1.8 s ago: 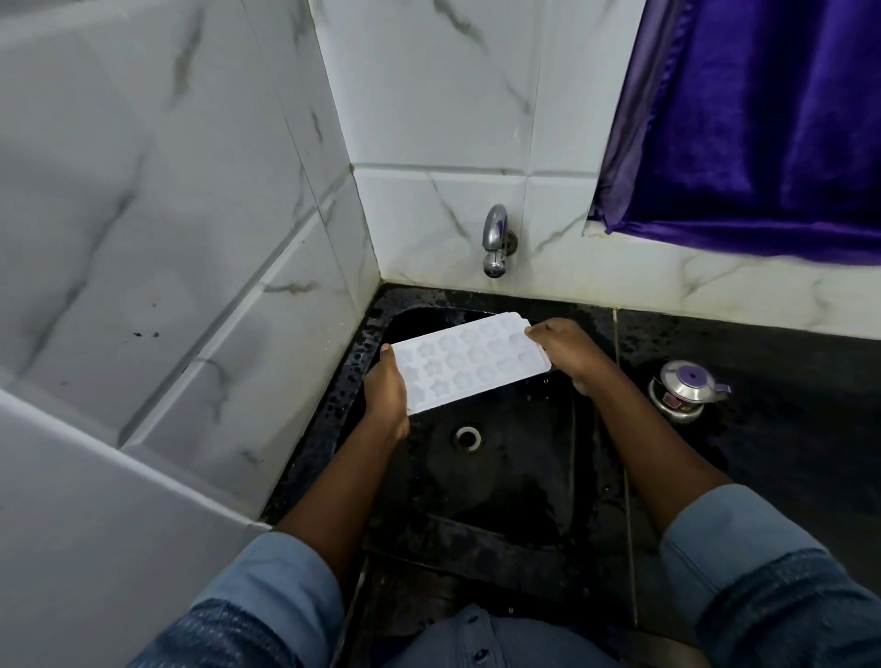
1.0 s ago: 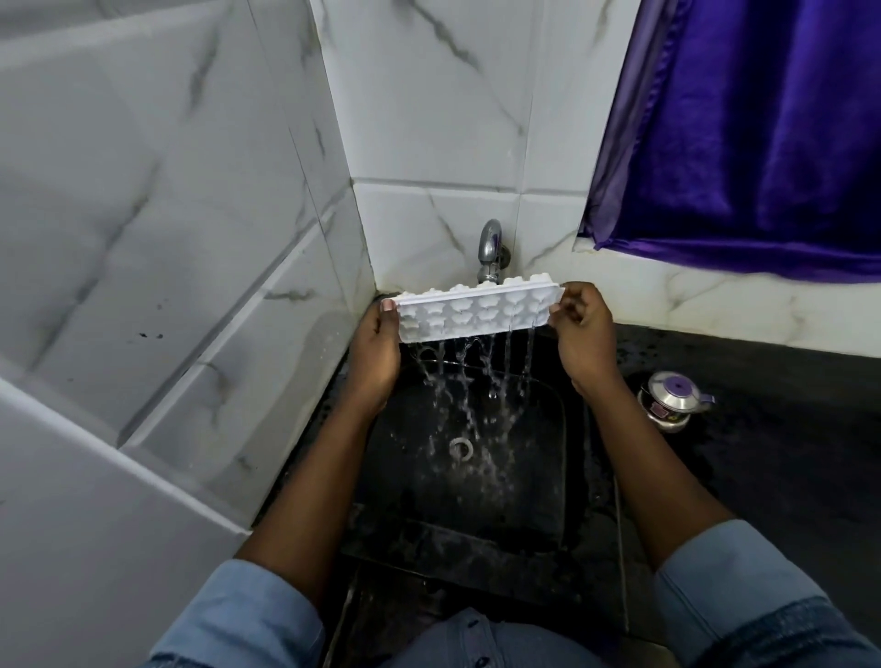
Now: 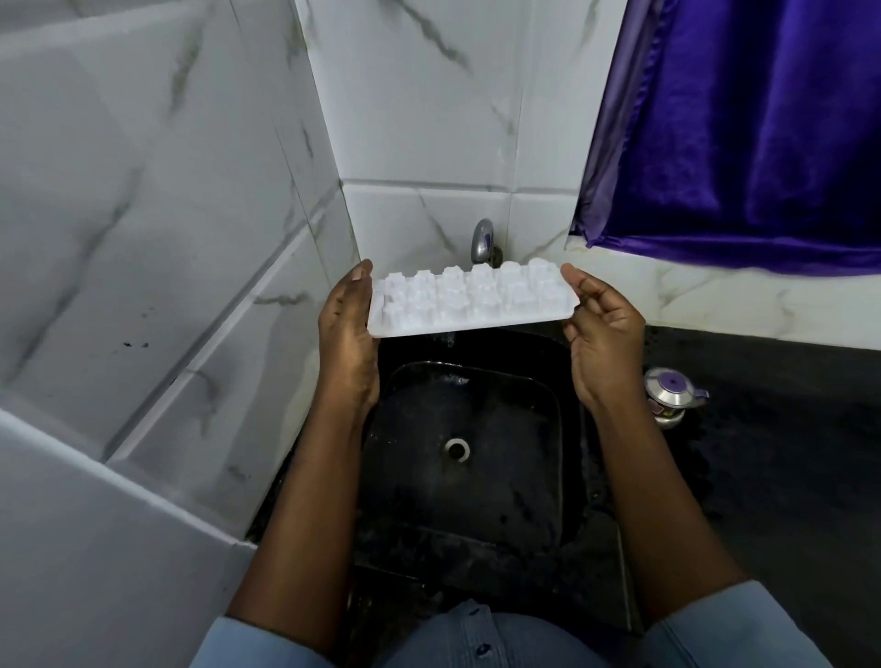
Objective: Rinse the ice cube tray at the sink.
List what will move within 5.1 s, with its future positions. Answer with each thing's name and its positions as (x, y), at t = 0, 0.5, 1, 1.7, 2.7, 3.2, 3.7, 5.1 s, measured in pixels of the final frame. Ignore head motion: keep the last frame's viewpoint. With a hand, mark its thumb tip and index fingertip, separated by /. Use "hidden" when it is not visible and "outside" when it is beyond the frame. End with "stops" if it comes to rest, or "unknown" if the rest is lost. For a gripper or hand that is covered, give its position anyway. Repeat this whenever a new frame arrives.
white ice cube tray: (472, 299) (473, 309) (466, 324) (465, 324) (462, 320) (463, 326) (471, 356) (478, 361)
left hand: (366, 275)/(374, 267) (365, 284)/(384, 283) (363, 291)/(392, 301) (365, 291)/(387, 310) (361, 289)/(385, 298) (401, 333)/(378, 308) (394, 333)/(415, 342) (372, 333)/(408, 360)
right hand: (562, 304)/(565, 273) (559, 319)/(555, 291) (557, 334)/(540, 312) (549, 334)/(534, 303) (541, 328)/(529, 307) (549, 338)/(552, 299) (533, 340)/(526, 331) (539, 350)/(533, 348)

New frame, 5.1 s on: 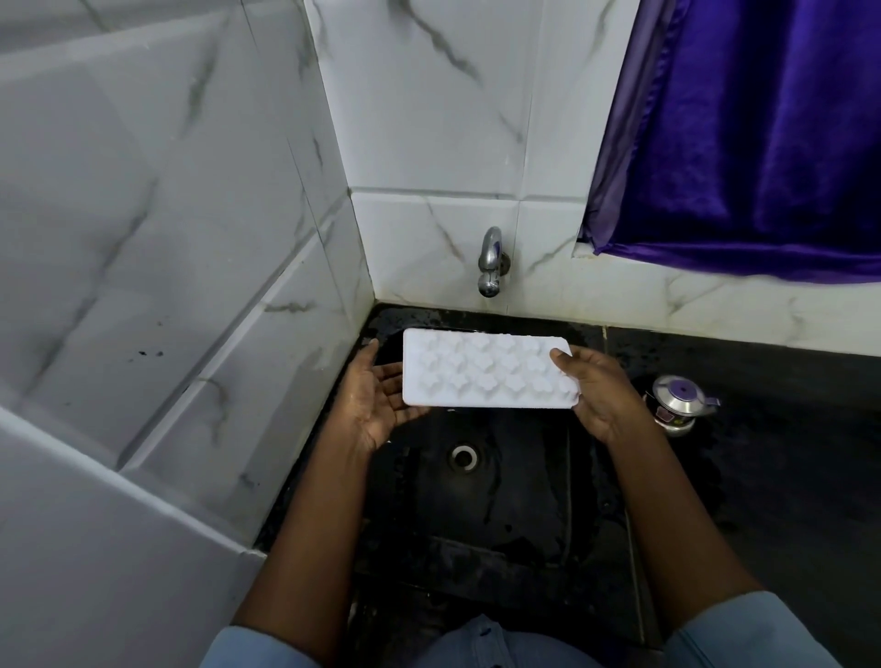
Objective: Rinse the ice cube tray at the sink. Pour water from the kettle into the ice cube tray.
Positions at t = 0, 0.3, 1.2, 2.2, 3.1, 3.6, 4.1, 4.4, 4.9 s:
white ice cube tray: (489, 369) (490, 385) (488, 386) (603, 430) (626, 464) (624, 453) (626, 425) (622, 430) (621, 430)
small steel kettle: (676, 404) (676, 404) (676, 404) (676, 404) (676, 404) (688, 400) (775, 358) (781, 367) (764, 376)
left hand: (383, 340)/(418, 368) (388, 344)/(417, 372) (407, 356)/(426, 363) (528, 378)/(562, 401) (551, 412)/(581, 437) (547, 404)/(583, 426) (533, 369)/(590, 389) (528, 370)/(585, 392) (528, 375)/(582, 395)
right hand: (549, 358)/(543, 356) (546, 360)/(543, 356) (571, 391)/(576, 345) (788, 364)/(774, 376) (702, 380)/(706, 417) (708, 377)/(723, 406) (798, 321)/(819, 350) (797, 324)/(819, 354) (777, 328)/(789, 363)

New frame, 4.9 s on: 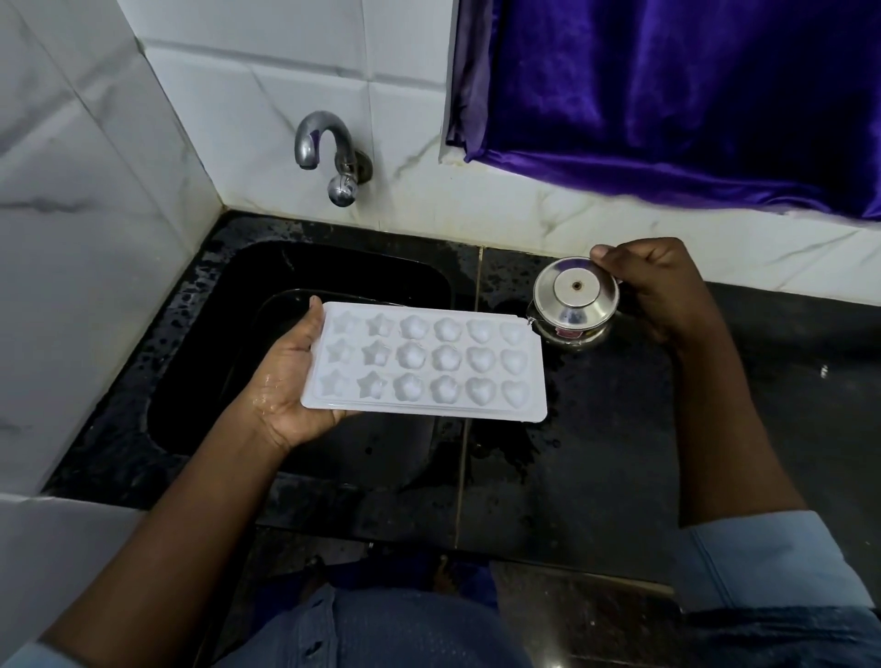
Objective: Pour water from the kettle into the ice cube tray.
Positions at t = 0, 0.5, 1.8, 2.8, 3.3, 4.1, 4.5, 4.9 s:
white ice cube tray: (427, 359) (429, 362) (434, 373) (435, 366) (437, 365) (437, 363) (441, 368) (443, 372)
small steel kettle: (574, 302) (571, 298) (562, 289) (548, 274) (536, 270) (517, 258) (506, 260) (489, 257)
right hand: (593, 249)/(600, 288) (589, 244)/(608, 288) (575, 229)/(600, 273) (557, 208)/(577, 250) (541, 204)/(570, 247) (521, 189)/(547, 231) (507, 192)/(539, 231) (489, 187)/(521, 230)

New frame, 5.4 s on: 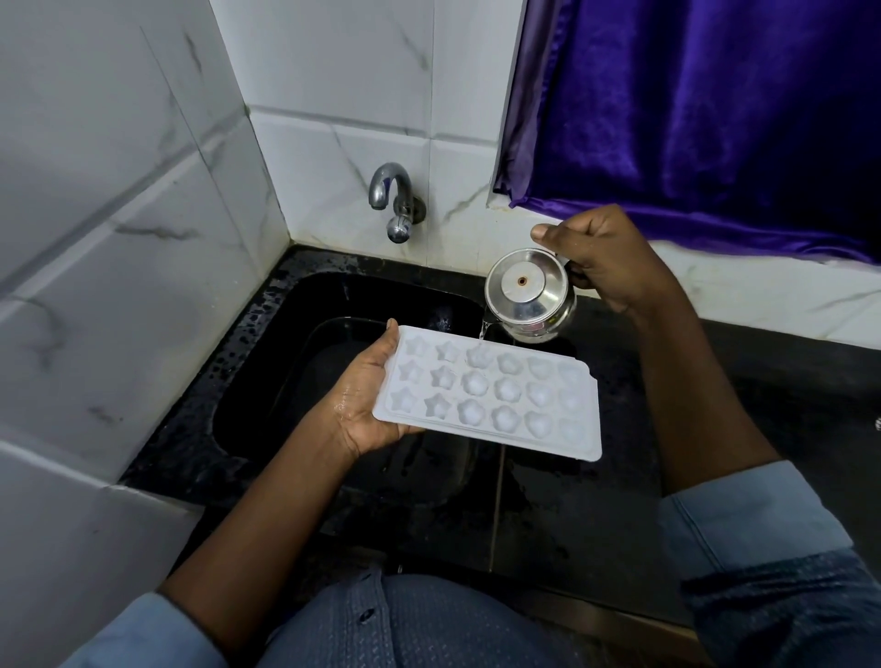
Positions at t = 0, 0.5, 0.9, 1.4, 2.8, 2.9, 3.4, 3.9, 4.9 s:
white ice cube tray: (489, 391) (495, 394) (497, 397) (495, 395) (497, 401) (497, 399) (494, 390) (489, 384) (465, 377)
small steel kettle: (530, 295) (524, 290) (510, 286) (506, 283) (473, 285) (472, 289) (465, 293) (464, 289) (471, 286)
left hand: (400, 322)/(452, 353) (407, 325)/(458, 358) (409, 327)/(463, 360) (404, 327)/(458, 361) (405, 331)/(459, 366) (405, 330)/(459, 364) (400, 327)/(457, 356) (394, 324)/(450, 353) (370, 320)/(428, 346)
right hand: (529, 233)/(565, 273) (523, 228)/(567, 265) (509, 226)/(553, 259) (505, 220)/(547, 259) (469, 218)/(524, 251) (466, 221)/(525, 247) (459, 228)/(519, 250) (458, 223)/(517, 246) (464, 218)/(523, 245)

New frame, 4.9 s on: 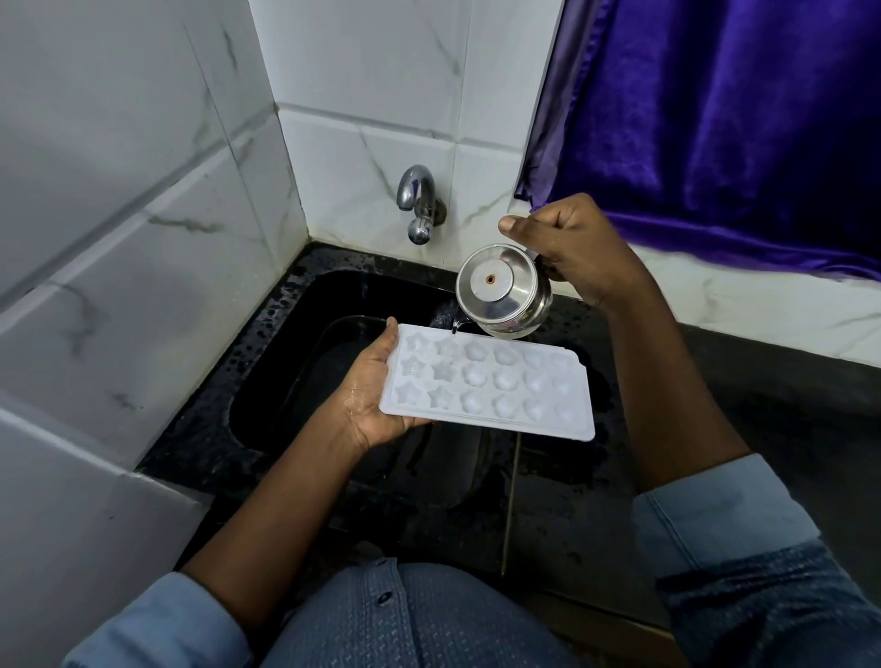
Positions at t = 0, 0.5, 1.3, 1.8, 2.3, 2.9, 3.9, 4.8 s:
white ice cube tray: (489, 380) (480, 370) (475, 372) (467, 372) (468, 374) (467, 373) (459, 370) (450, 365)
small steel kettle: (504, 291) (519, 288) (521, 289) (548, 301) (556, 302) (566, 304) (581, 293) (601, 303)
left hand: (396, 319)/(452, 348) (390, 311)/(444, 337) (383, 315)/(437, 342) (374, 316)/(428, 340) (378, 317)/(429, 342) (377, 315)/(431, 340) (373, 312)/(424, 338) (361, 308)/(416, 332)
right hand: (501, 223)/(559, 252) (517, 223)/(575, 254) (520, 223)/(579, 255) (548, 234)/(592, 273) (559, 233)/(607, 275) (571, 235)/(611, 278) (586, 221)/(623, 266) (606, 237)/(641, 281)

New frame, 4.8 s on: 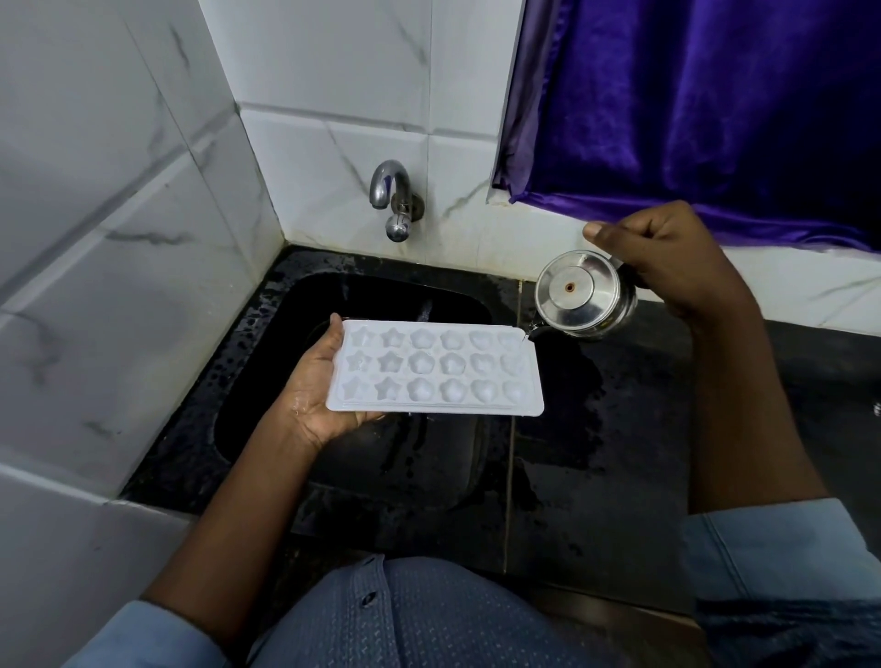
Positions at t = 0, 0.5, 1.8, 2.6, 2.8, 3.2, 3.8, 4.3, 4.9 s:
small steel kettle: (585, 293) (584, 291) (580, 299) (557, 296) (556, 294) (534, 300) (518, 314) (510, 312) (497, 315)
left hand: (340, 314)/(398, 335) (338, 313)/(392, 334) (341, 313)/(397, 334) (350, 311)/(406, 334) (351, 311)/(407, 334) (356, 311)/(411, 333) (356, 313)/(412, 336) stops
right hand: (587, 226)/(625, 268) (585, 223)/(627, 266) (581, 228)/(627, 271) (555, 226)/(614, 266) (554, 223)/(610, 266) (532, 230)/(598, 266) (513, 246)/(579, 279) (503, 245)/(571, 278) (487, 248)/(551, 281)

